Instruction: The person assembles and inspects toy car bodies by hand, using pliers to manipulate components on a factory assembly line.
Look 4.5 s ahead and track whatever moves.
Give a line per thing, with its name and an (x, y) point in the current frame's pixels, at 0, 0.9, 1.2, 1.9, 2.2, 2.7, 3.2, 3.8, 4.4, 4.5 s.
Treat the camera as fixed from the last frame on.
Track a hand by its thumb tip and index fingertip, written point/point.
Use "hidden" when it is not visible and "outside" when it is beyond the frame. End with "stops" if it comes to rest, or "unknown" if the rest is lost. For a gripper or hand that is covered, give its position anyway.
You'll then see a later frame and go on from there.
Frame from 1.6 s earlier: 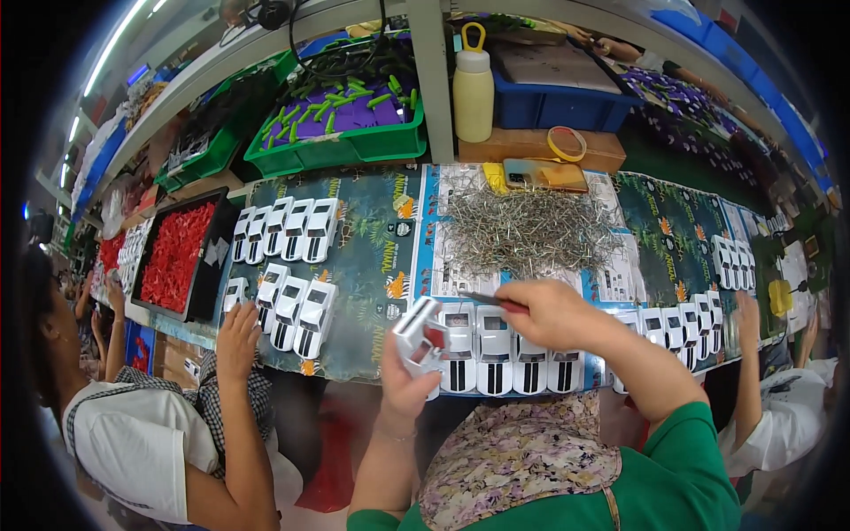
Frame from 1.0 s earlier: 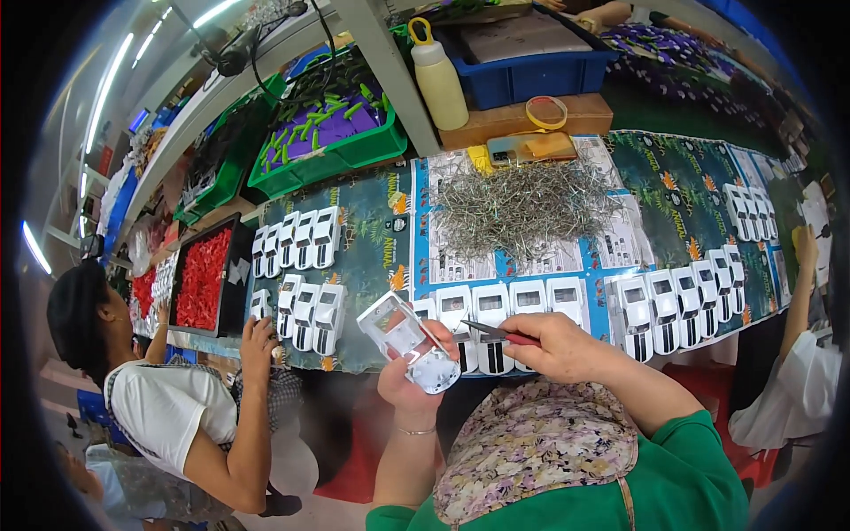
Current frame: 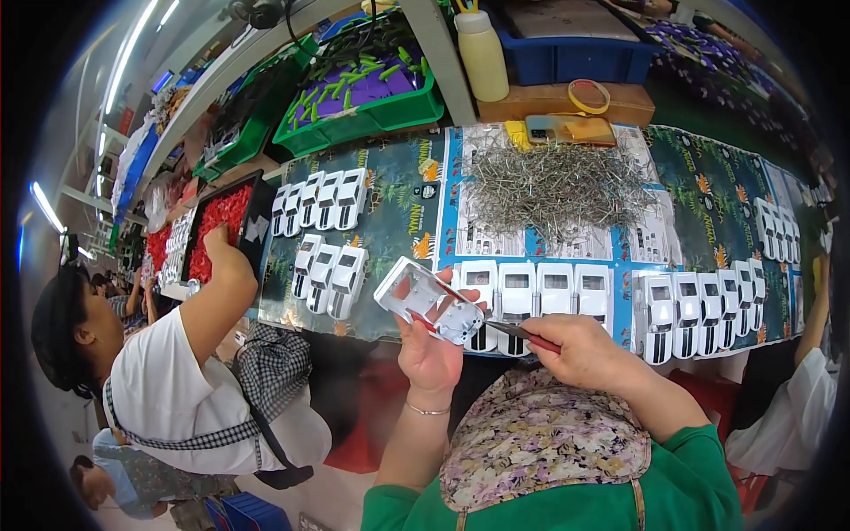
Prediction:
red-handled pliers: (523, 333) (514, 323) (510, 322) (507, 321) (520, 316) (563, 257) (562, 258) (532, 313) (530, 324) (531, 325)
white toy car body: (429, 303) (443, 298) (448, 300) (447, 298) (420, 281) (369, 278) stops
white toy car body: (449, 289) (449, 289) (449, 289) (449, 289) (449, 289) (449, 289) (434, 307) (453, 314) (448, 326) (448, 325)
left hand: (412, 324)/(404, 272) (469, 322)/(422, 274) (472, 325)/(433, 276) (470, 328)/(434, 274) (431, 304)/(398, 257) (382, 289)/(367, 267) (437, 304)/(423, 272) (447, 315)/(468, 281) (443, 337)/(453, 287) (441, 340)/(454, 288)
right hand: (532, 346)/(526, 332) (536, 339)/(527, 319) (541, 341)/(524, 312) (536, 338)/(530, 323) (536, 334)/(531, 312) (585, 274)/(577, 259) (586, 272)/(578, 260) (557, 328)/(552, 310) (537, 341)/(531, 329) (538, 341)/(530, 328)

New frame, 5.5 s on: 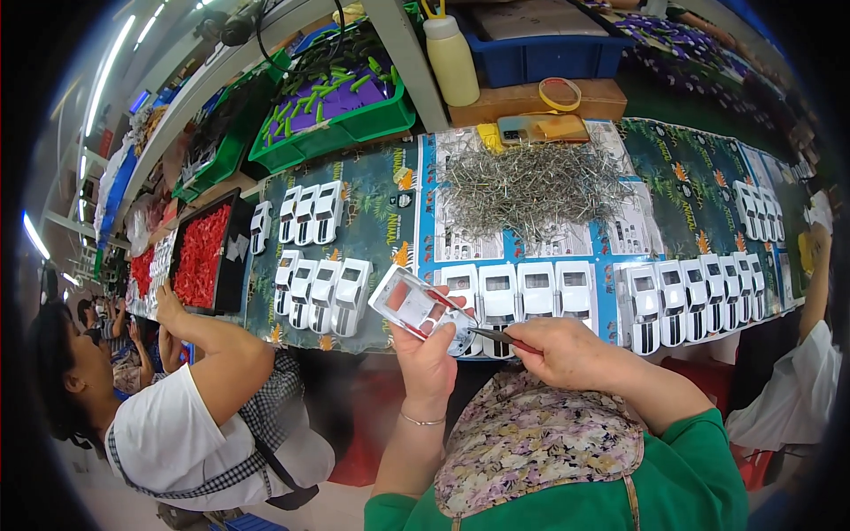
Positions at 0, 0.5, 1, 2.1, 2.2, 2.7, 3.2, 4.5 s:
red-handled pliers: (506, 339) (496, 330) (502, 330) (546, 251) (546, 248) (555, 282) (532, 290) (515, 331)
white toy car body: (424, 311) (453, 309) (443, 310) (336, 293) stops
white toy car body: (460, 307) (460, 307) (460, 307) (460, 307) (462, 305) (432, 291) (452, 280) (450, 332)
left hand: (445, 323)/(403, 280) (466, 345)/(439, 289) (462, 343)/(432, 287) (447, 307)/(422, 276) (468, 312)/(448, 280) (414, 285)/(443, 262) (436, 262)/(476, 254) (446, 355)/(431, 289)
right hand: (518, 353)/(514, 344) (528, 339)/(523, 327) (515, 342)/(521, 328) (571, 264)/(565, 255) (571, 262)/(566, 254) (565, 288)/(562, 281) (567, 298)/(548, 281) (523, 356)/(517, 326)

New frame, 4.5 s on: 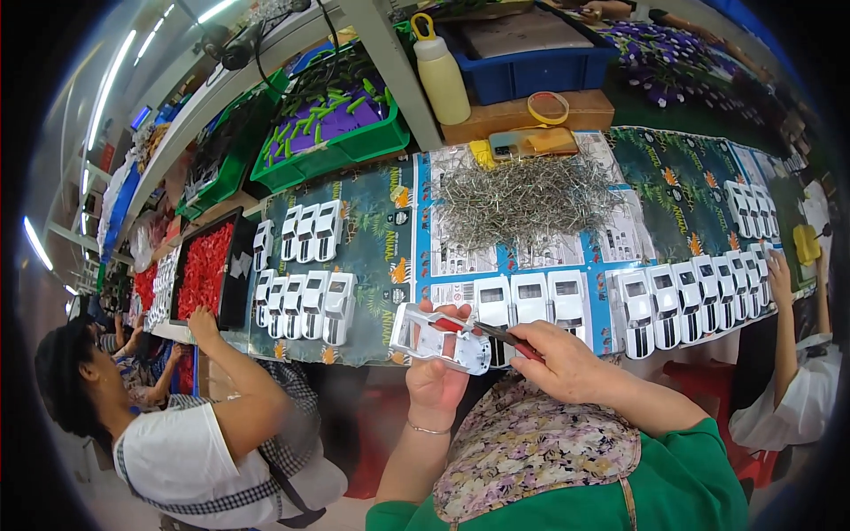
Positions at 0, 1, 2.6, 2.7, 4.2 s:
red-handled pliers: (510, 340) (521, 332) (541, 352) (543, 350) (520, 372)
white toy car body: (441, 339) (442, 349) (407, 391) (403, 392) (405, 385)
left hand: (442, 364)/(428, 302) (467, 363)/(454, 304) (450, 365)/(420, 323) (445, 366)/(420, 323) (410, 389)/(410, 336)
right hand: (518, 364)/(512, 335) (528, 348)/(519, 330) (550, 369)/(539, 352) (552, 368)/(542, 351) (530, 385)/(521, 367)

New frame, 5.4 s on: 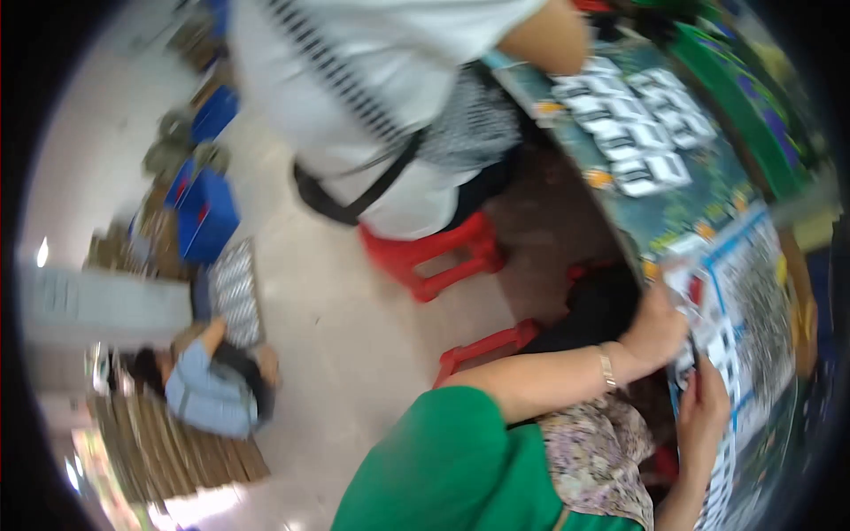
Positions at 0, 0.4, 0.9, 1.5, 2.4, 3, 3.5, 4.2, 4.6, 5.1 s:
red-handled pliers: (696, 365) (678, 352) (678, 360) (701, 390) (727, 347) (735, 352) (725, 348) (714, 349) (709, 362) (687, 367)
white toy car body: (684, 292) (673, 292) (686, 308) (681, 235) (661, 195) stops
white toy car body: (712, 351) (712, 351) (712, 351) (712, 351) (712, 349) (711, 310) (705, 308) (711, 307) (716, 316) (717, 331)
left hand: (690, 308)/(690, 263) (656, 326)/(667, 259) (658, 338)/(679, 279) (654, 246)/(670, 216) (687, 359)/(708, 324) (686, 284)/(696, 279) (678, 310)/(689, 280) (685, 311)/(698, 281) (684, 322)/(700, 291) (664, 339)/(699, 285)
right hand: (693, 378)/(702, 355) (677, 382)/(692, 361) (680, 393)/(689, 377) (695, 415)/(703, 390) (732, 358)/(723, 362) (737, 362)/(725, 369) (727, 366)/(723, 363) (715, 384)/(722, 377) (703, 392)/(713, 384) (687, 389)/(677, 372)

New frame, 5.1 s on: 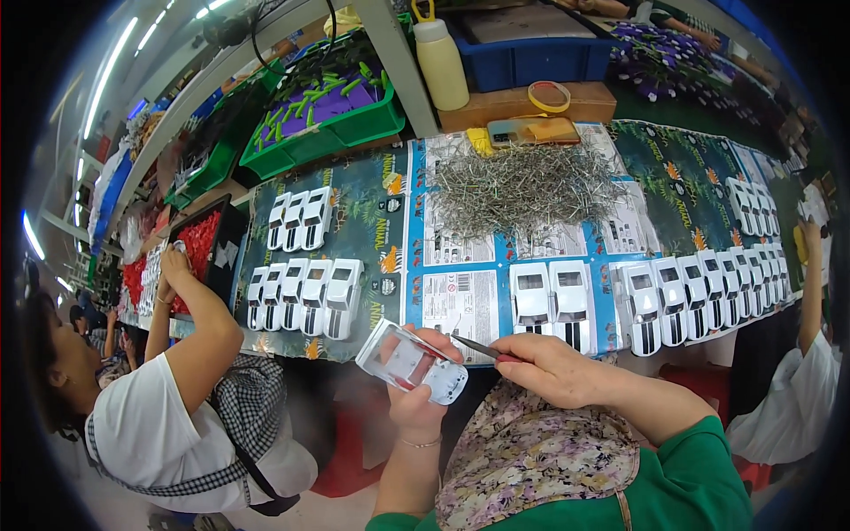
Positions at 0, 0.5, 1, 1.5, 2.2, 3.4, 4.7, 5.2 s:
red-handled pliers: (489, 352) (500, 350) (509, 338) (500, 362) (498, 357) (474, 338) (573, 276) (546, 253)
white toy car body: (412, 362) (417, 361) (417, 341) (401, 339) (413, 334) (425, 327) (365, 305) (365, 305)
white toy car body: (531, 307) (531, 307) (531, 307) (531, 307) (531, 307) (531, 307) (531, 307) (505, 305)
left hand: (425, 390)/(405, 320) (428, 389)/(410, 319) (417, 355)/(397, 305) (383, 357)/(383, 307) (446, 355)/(395, 308) (451, 348)/(410, 303) (462, 320)/(451, 295) (513, 322)/(511, 293)
right hand: (504, 368)/(495, 357) (512, 365)/(501, 356) (520, 357)/(506, 348) (513, 377)/(504, 359) (512, 373)/(509, 355) (506, 346)/(506, 335) (584, 296)/(583, 272) (568, 269)/(567, 257)

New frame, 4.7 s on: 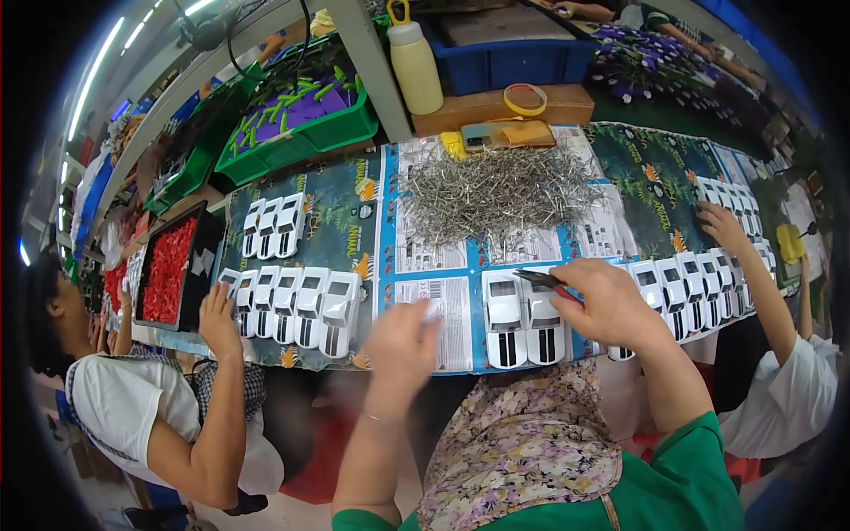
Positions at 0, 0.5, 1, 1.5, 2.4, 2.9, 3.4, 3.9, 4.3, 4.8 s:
red-handled pliers: (549, 281) (521, 258) (506, 264) (501, 266) (508, 259) (520, 273) (504, 329) (498, 354) (495, 349) (491, 358)
white toy car body: (505, 319) (479, 312) (400, 329) (410, 325) (409, 329) (411, 327) (425, 330) (391, 344) (401, 349) (398, 337)
left hand: (436, 326)/(425, 301) (488, 328)/(485, 298) (399, 342)/(398, 296) (422, 352)/(412, 290) (420, 351)/(413, 294) (422, 348)/(418, 293) (422, 350)/(446, 299) (401, 373)/(400, 303) (411, 381)/(411, 307) (389, 357)/(378, 303)
right hand: (559, 302)/(558, 277) (543, 274)/(543, 262) (532, 270)/(530, 266) (528, 274)/(517, 263) (538, 269)/(534, 263) (537, 280)/(536, 274) (546, 329)/(521, 313) (512, 378)/(503, 352) (505, 368)/(494, 352) (503, 375)/(493, 357)

